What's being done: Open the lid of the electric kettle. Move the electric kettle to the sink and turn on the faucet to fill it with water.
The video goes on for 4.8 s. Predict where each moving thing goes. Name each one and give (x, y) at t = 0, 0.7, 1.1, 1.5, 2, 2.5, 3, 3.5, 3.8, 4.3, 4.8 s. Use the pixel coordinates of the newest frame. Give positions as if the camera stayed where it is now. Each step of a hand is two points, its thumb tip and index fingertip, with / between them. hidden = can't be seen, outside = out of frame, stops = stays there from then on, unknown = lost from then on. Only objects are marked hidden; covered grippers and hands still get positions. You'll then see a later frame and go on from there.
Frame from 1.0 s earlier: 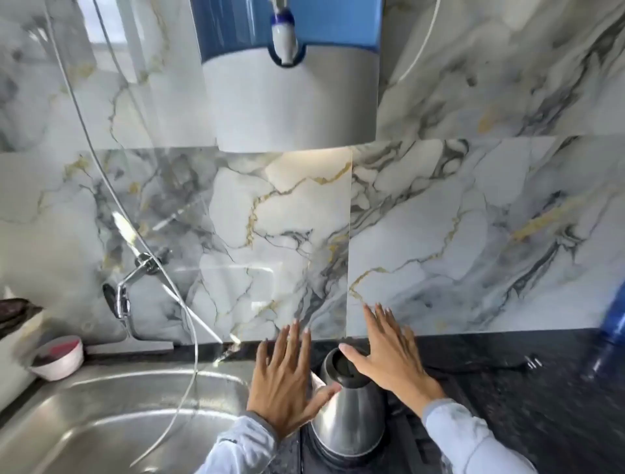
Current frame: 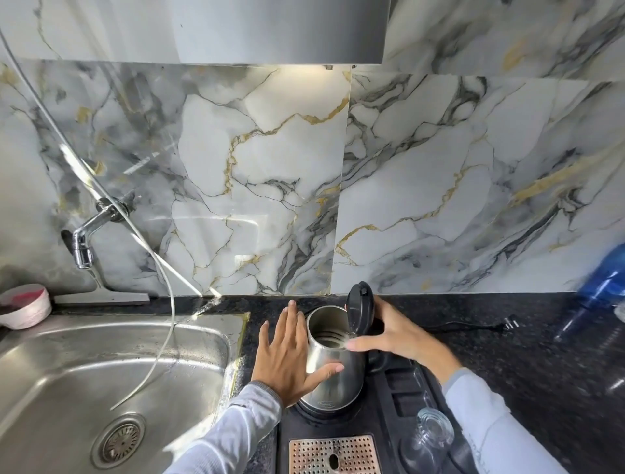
stainless steel electric kettle with black lid: (334, 366) (331, 363) (278, 343) (120, 353) (49, 339) (81, 325) (80, 319) (77, 314) (74, 314) stops
left hand: (341, 365)/(298, 314) (339, 365)/(293, 314) (284, 346)/(241, 288) (121, 356)/(99, 308) (53, 338)/(46, 313) (92, 254)/(83, 269) (94, 255)/(96, 254) (69, 264)/(79, 247) (62, 309)/(66, 287) (71, 315)/(68, 295) (58, 303)/(71, 276)
right hand: (344, 348)/(344, 307) (338, 322)/(357, 319) (292, 295)/(318, 294) (136, 306)/(177, 298) (67, 301)/(102, 298) (97, 295)/(127, 294) (96, 287)/(126, 287) (90, 283)/(127, 282) (86, 282)/(120, 281) stops

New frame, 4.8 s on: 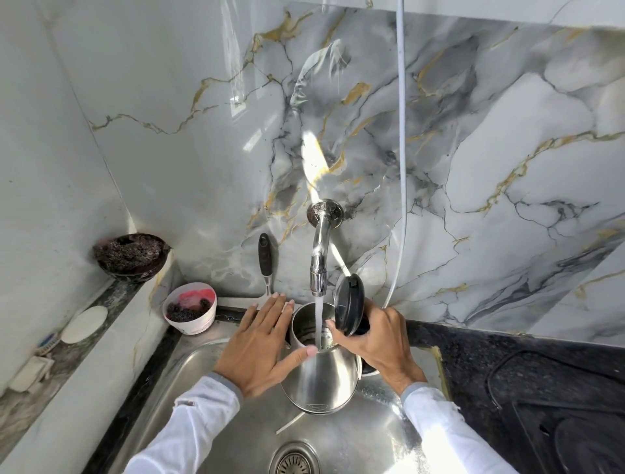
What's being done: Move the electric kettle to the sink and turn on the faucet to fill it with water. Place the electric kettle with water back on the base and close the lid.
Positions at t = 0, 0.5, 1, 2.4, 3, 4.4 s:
stainless steel electric kettle with black lid: (321, 365) (322, 363) (322, 365) outside outside outside
left hand: (312, 347)/(290, 299) (320, 280)/(319, 273) (330, 278)/(306, 269) outside/(563, 389) outside outside
right hand: (330, 321)/(353, 317) (331, 320)/(355, 320) (332, 323)/(357, 320) outside outside outside

